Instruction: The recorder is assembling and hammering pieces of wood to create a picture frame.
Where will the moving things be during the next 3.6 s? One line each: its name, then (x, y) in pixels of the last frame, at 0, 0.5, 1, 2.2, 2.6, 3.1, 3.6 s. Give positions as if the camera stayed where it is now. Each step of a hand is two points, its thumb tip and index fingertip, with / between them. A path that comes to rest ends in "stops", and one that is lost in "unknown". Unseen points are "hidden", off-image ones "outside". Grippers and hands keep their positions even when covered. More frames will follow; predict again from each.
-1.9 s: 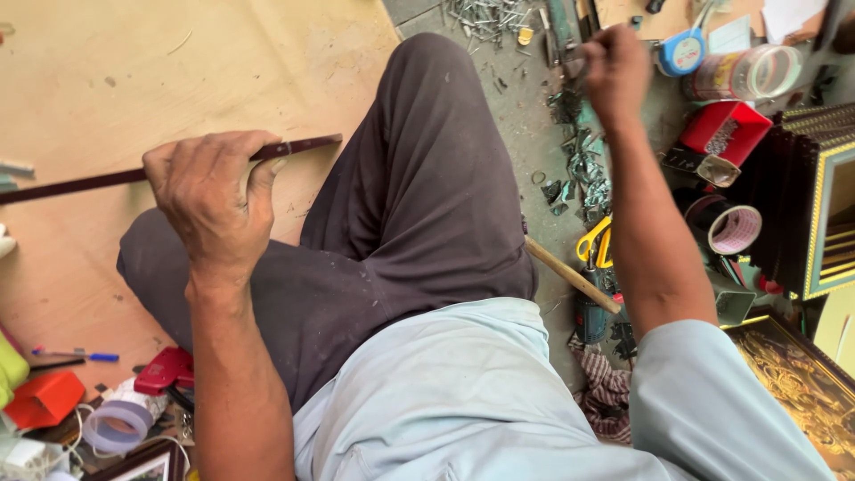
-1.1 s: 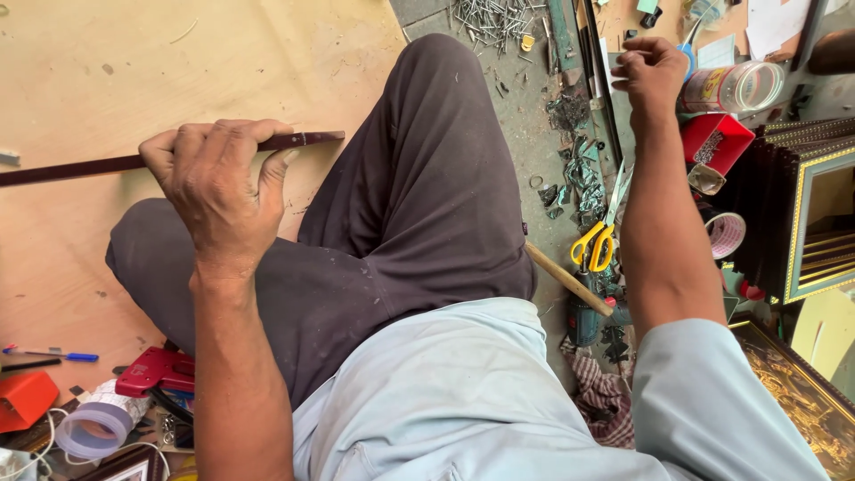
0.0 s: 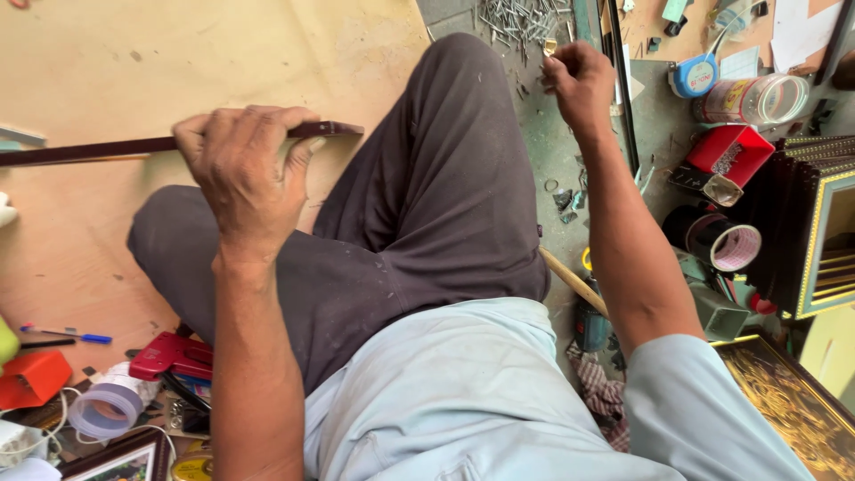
dark brown wooden picture frame: (167, 146) (152, 165) (162, 156) (164, 153) (166, 153) (164, 162) (181, 155)
hammer with wooden handle: (566, 274) (566, 274) (566, 274) (566, 274) (566, 274) (612, 293) (510, 203)
small steel nail: hidden hidden (328, 121) (325, 131) (351, 130) (352, 125) (344, 123)
left hand: (313, 141)/(308, 126) (327, 139)/(304, 129) (318, 128)/(301, 122) (341, 141)/(303, 119) (364, 151)/(297, 128) (378, 155)/(305, 147) (370, 127)/(299, 140)
right hand: (548, 59)/(551, 63) (562, 58)/(559, 38) (342, 110)/(344, 115) (328, 139)/(312, 100) (576, 132)/(594, 124) (583, 256)/(591, 236) (563, 200)/(550, 156)

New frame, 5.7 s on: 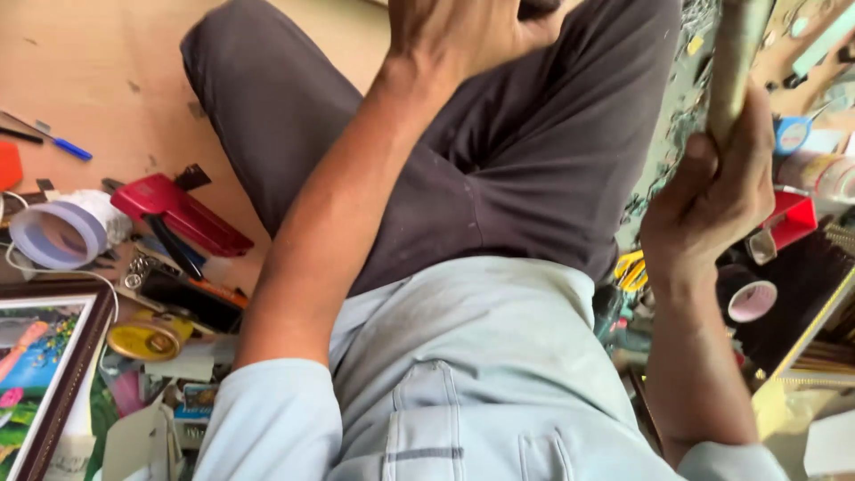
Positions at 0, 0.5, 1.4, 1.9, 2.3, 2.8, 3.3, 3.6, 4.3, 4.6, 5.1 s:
dark brown wooden picture frame: (534, 7) outside outside outside outside outside outside outside stops
hammer with wooden handle: (735, 60) (639, 239) hidden hidden hidden hidden hidden hidden hidden hidden hidden
left hand: (555, 21)/(498, 19) outside outside outside outside (502, 28)/outside (507, 16)/outside (508, 16)/outside (508, 16)/outside (510, 17)/outside (541, 27)/outside
right hand: (695, 140)/(717, 98) (631, 230)/(651, 216) (637, 84)/(654, 51) (631, 39)/(645, 27) (539, 17)/(547, 2) (528, 19)/(509, 13) outside outside outside/(509, 29) outside/(516, 32) outside/(490, 2)

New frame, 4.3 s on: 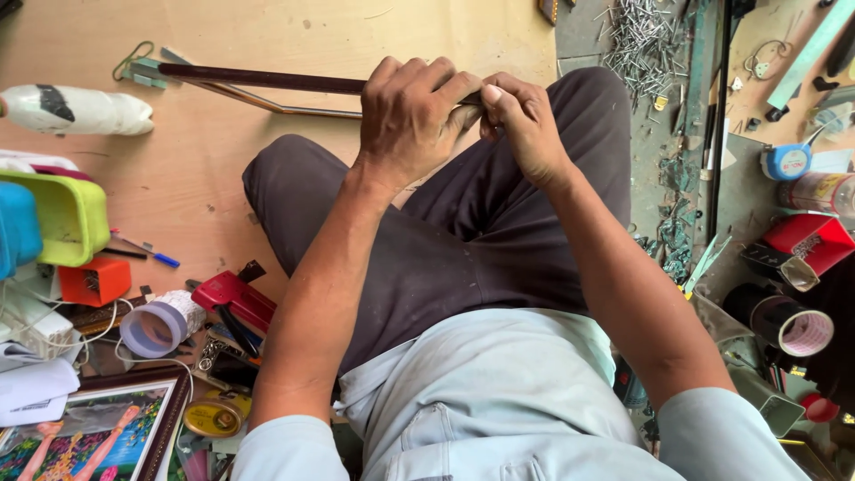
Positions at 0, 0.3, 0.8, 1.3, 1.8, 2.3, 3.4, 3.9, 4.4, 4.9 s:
dark brown wooden picture frame: (323, 86) (323, 86) (328, 81) (327, 78) (326, 82) (357, 67) (362, 71) (363, 63) (337, 62) (332, 71)
left hand: (480, 107)/(471, 85) (482, 107)/(471, 84) (512, 108)/(441, 101) (500, 85)/(442, 98) (496, 89)/(442, 99) (486, 85)/(439, 98) (490, 84)/(433, 103) (497, 75)/(444, 93) (499, 74)/(443, 93) (513, 73)/(454, 84)
right hand: (490, 87)/(487, 114) (490, 88)/(494, 115) (491, 80)/(469, 98) (509, 81)/(482, 92) (656, 94)/(651, 91) (608, 131)/(615, 122) (689, 135)/(690, 122) (614, 102)/(620, 95) (632, 109)/(636, 109) (610, 98)/(607, 86)

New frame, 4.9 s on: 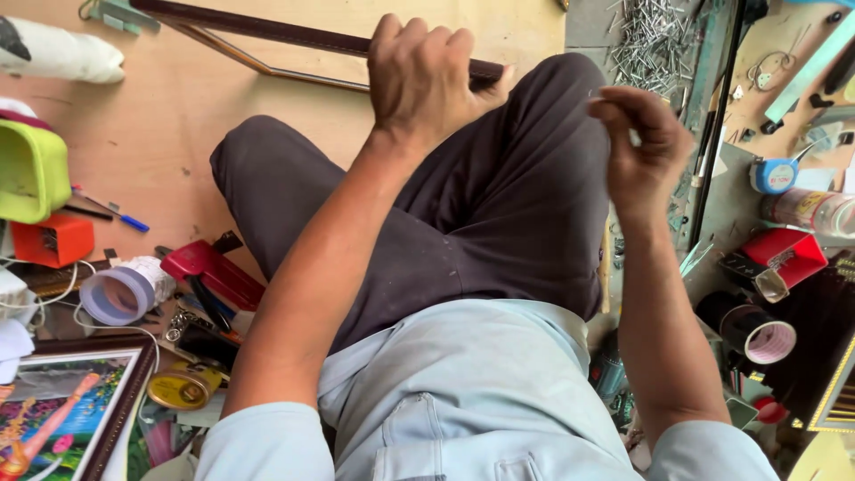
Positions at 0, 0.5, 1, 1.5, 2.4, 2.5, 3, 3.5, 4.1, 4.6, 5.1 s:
dark brown wooden picture frame: (321, 41) (333, 48) (350, 53) (340, 52) (341, 49) (339, 49) (336, 51) (338, 56) (347, 66) stops
hammer with wooden handle: (605, 267) hidden hidden hidden hidden hidden (607, 253) (643, 173) (632, 130) (512, 109) (569, 118)
small steel nail: (592, 100) (487, 65) (489, 66) (491, 73) (502, 65) (502, 64) (499, 66) (497, 67) hidden hidden hidden
left hand: (516, 64)/(453, 69) (523, 76)/(452, 75) (520, 69)/(455, 72) (517, 73)/(456, 72) (517, 67)/(462, 66) (515, 65)/(463, 67) (515, 66)/(456, 72) (509, 65)/(457, 69) (503, 64)/(459, 69) (506, 71)/(455, 65) (501, 55)/(454, 62)
right hand: (612, 100)/(612, 88) (502, 57)/(502, 60) (506, 61)/(504, 63) (498, 75)/(508, 61) (562, 130)/(618, 89) (604, 146)/(645, 117) (610, 253)/(614, 239) (637, 205)/(651, 180) (658, 180)/(662, 137) (627, 181)/(626, 142) (595, 176)/(595, 141)

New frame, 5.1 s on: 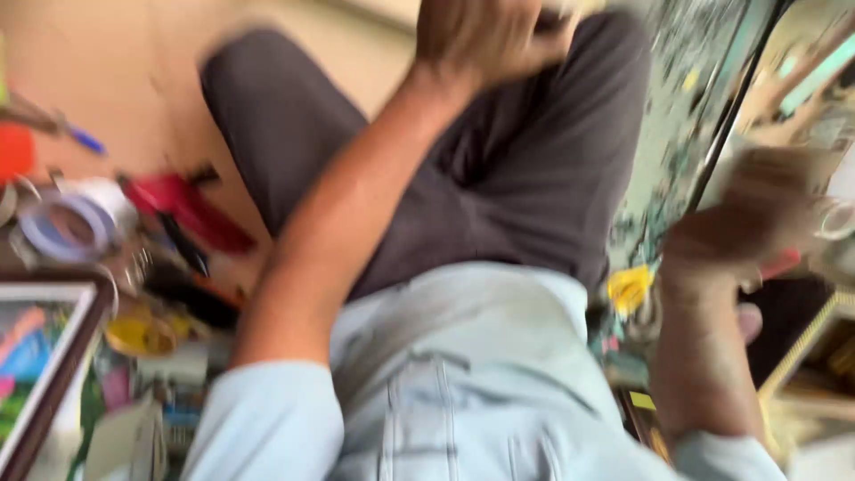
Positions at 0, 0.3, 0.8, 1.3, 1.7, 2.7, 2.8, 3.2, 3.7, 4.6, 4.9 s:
dark brown wooden picture frame: (394, 11) (400, 3) outside outside outside outside outside outside (383, 9) stops
hammer with wooden handle: (696, 103) (732, 114) (694, 157) (644, 231) stops
small steel nail: hidden hidden hidden hidden hidden hidden hidden hidden (575, 70) (545, 56) (545, 56)
left hand: (571, 23)/(515, 23) (572, 40)/(516, 38) (568, 52)/(514, 30) (531, 36)/(533, 28) (530, 48)/(530, 37) (529, 47)/(528, 38) (526, 47)/(526, 38) (509, 47)/(538, 26) (526, 58)/(528, 41) (534, 64)/(527, 36) (533, 60)/(530, 38)
right hand: (647, 169)/(649, 132) (717, 175)/(711, 158) (664, 194)/(684, 180) (621, 213)/(629, 210) (636, 83)/(644, 86) (631, 79)/(638, 81) (630, 86)/(636, 87) (673, 107)/(695, 82) (596, 63)/(616, 48) (562, 46)/(561, 50) (561, 47)/(563, 49)

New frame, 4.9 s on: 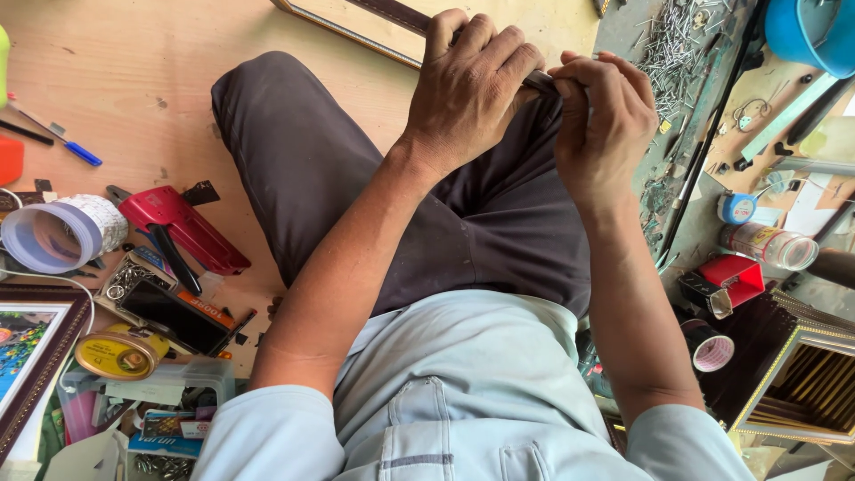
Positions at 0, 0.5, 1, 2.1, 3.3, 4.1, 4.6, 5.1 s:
dark brown wooden picture frame: (401, 20) (398, 19) (384, 17) (397, 25) (397, 16) (409, 51) (372, 14) outside
hammer with wooden handle: (630, 248) (630, 248) (630, 248) (654, 141) (616, 121) (606, 151) (639, 205) hidden
left hand: (536, 80)/(535, 60) (539, 88)/(534, 62) (541, 99)/(532, 63) (572, 103)/(504, 85) (569, 79)/(507, 64) (564, 97)/(504, 86) (505, 94)/(491, 23) outside
right hand: (565, 71)/(565, 72) (561, 73)/(561, 80) (614, 107)/(638, 77) (701, 185)/(722, 145) (672, 190)/(683, 155) (643, 191)/(650, 156) (624, 236)/(648, 214) (611, 204)/(635, 182)

